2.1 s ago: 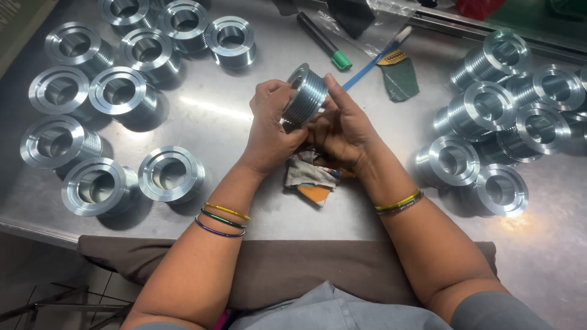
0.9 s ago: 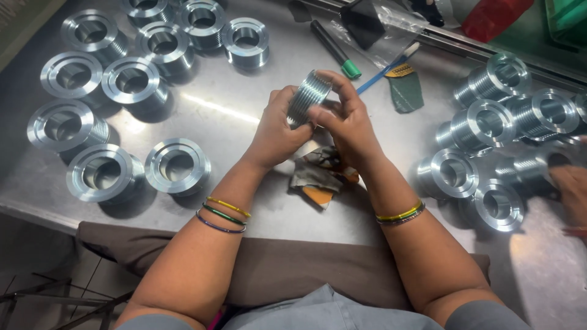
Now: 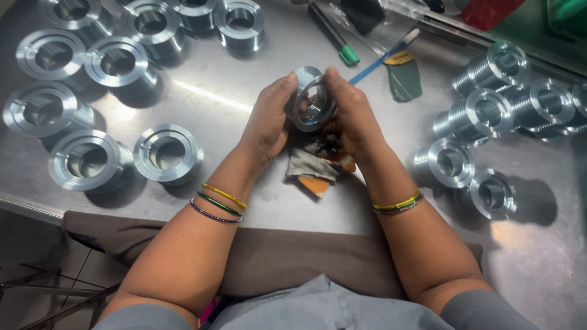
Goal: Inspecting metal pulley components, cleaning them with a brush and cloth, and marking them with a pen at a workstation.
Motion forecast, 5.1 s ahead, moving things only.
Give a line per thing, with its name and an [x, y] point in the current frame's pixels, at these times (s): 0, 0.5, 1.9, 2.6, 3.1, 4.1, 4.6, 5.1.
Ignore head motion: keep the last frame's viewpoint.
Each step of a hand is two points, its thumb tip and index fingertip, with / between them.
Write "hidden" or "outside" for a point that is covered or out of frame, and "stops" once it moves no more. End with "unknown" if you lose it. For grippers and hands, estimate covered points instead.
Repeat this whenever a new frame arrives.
grooved steel pulley: [311, 99] [271, 95] [400, 142] [519, 178] [485, 202] hidden hidden hidden
grooved steel pulley: [122, 69] [122, 69] [239, 87] [246, 82] [248, 73] [317, 86] [309, 89] [302, 88]
grey and orange patterned cloth: [316, 168] [316, 168] [316, 168] [316, 168] [279, 203] [268, 212] stops
left hand: [292, 74]/[309, 85] [237, 70]/[285, 71] [270, 102]/[248, 111] [274, 88]/[254, 98] [269, 74]/[255, 73] [307, 121]/[310, 76] [304, 122]/[303, 73] [306, 121]/[304, 69]
right hand: [328, 76]/[315, 83] [302, 130]/[291, 94] [409, 169]/[410, 147] [520, 202]/[527, 176] [319, 132]/[299, 137] [341, 72]/[313, 84] [340, 61]/[298, 79] [303, 104]/[312, 59]

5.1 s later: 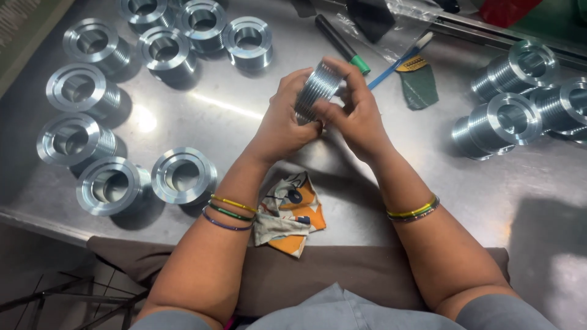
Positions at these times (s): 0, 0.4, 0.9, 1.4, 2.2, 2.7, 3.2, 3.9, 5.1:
grooved steel pulley: [318, 93] [319, 96] [321, 93] [319, 93] [291, 102] [358, 157] [469, 177] stops
grooved steel pulley: [249, 43] [249, 43] [249, 43] [249, 43] [249, 43] [249, 43] [286, 82] [311, 142] [295, 156]
grey and orange patterned cloth: [288, 215] [288, 215] [288, 215] [288, 215] [288, 215] [288, 215] [288, 215] [325, 129] [301, 145]
left hand: [322, 125]/[318, 75] [319, 122]/[317, 78] [326, 120]/[321, 76] [320, 99]/[319, 81] [264, 75]/[297, 78] [309, 87]/[303, 75] [292, 75]/[279, 77] [271, 63]/[325, 75] [292, 67]/[327, 80]
right hand: [319, 107]/[325, 65] [353, 70]/[307, 85] [324, 103]/[334, 66] [352, 79]/[327, 87] [316, 126]/[309, 94] [353, 182]/[362, 164] [413, 168]/[421, 146] [330, 131]/[324, 123] [317, 143]/[308, 129]

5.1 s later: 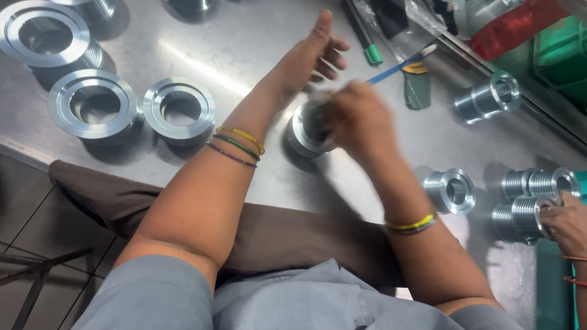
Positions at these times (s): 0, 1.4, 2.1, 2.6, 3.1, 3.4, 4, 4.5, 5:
grooved steel pulley: [312, 128] [345, 73] [377, 84] [380, 75] [378, 72] [367, 60] [364, 68] [343, 80] [389, 118]
grey and orange patterned cloth: [317, 119] [365, 189] stops
left hand: [328, 31]/[348, 59] [343, 99]/[343, 77] [357, 116]/[375, 80] [361, 112]/[372, 76] [360, 105]/[365, 76] [353, 57]/[356, 56] [336, 33]/[345, 58] [317, 32]/[356, 61] [299, 35]/[265, 5]
right hand: [330, 122]/[325, 104] [494, 114]/[494, 90] [401, 68]/[375, 60] [410, 71]/[375, 62] [384, 80]/[381, 59] [389, 78]/[364, 76] [360, 91]/[388, 48] [341, 103]/[351, 67] [372, 134]/[387, 127]

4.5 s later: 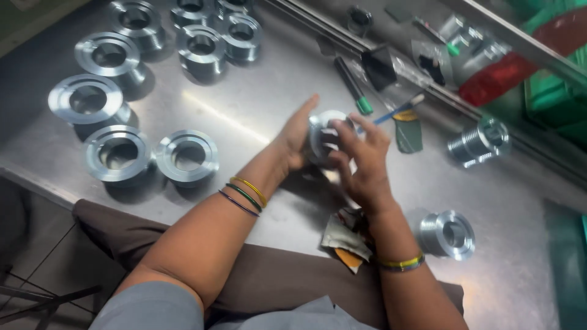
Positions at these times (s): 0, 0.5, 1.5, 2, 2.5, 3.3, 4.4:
grooved steel pulley: [330, 137] [378, 168] [491, 193] [491, 193] hidden hidden hidden
grooved steel pulley: [202, 51] [202, 51] [309, 97] [352, 116] [351, 119] [350, 118] [355, 123]
left hand: [311, 95]/[347, 118] [296, 97]/[268, 74] [321, 95]/[315, 101] [340, 144]/[347, 118] [351, 145]/[349, 124] [326, 94]/[349, 127] [325, 95]/[351, 133]
right hand: [330, 156]/[337, 126] [366, 181]/[380, 175] [375, 114]/[361, 116] [376, 112]/[327, 125] [367, 120]/[342, 122] [331, 146]/[362, 101] [352, 125]/[356, 108]

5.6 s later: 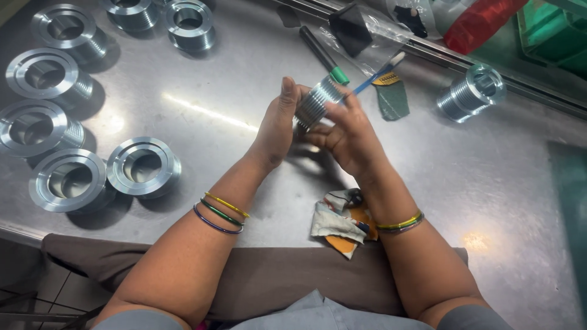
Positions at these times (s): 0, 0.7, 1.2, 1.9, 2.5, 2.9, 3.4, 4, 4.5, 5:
grooved steel pulley: [318, 103] [316, 110] [301, 102] [297, 110] [424, 152] [476, 167] stops
left hand: [284, 81]/[320, 108] [263, 73]/[311, 95] [254, 63]/[290, 83] [251, 65]/[313, 81] [285, 66]/[307, 76] [308, 77]/[306, 76] [311, 90]/[300, 76] [271, 48]/[261, 41] outside outside
right hand: [324, 110]/[326, 85] [343, 89]/[322, 102] [316, 122]/[321, 75] [297, 134]/[294, 105] [409, 167]/[424, 161] [342, 327]/[318, 291] outside outside/[331, 295] [260, 238]/[250, 224] [242, 234]/[225, 181]

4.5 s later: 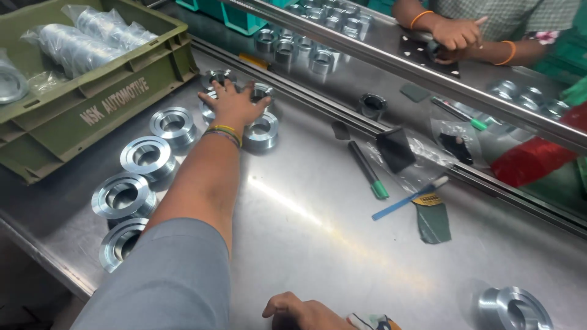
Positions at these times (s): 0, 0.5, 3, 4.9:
left hand: [268, 100]/[250, 82] [275, 115]/[266, 101] [248, 291]/[260, 278] outside
right hand: [280, 323]/[273, 307] [268, 313]/[262, 260] outside outside

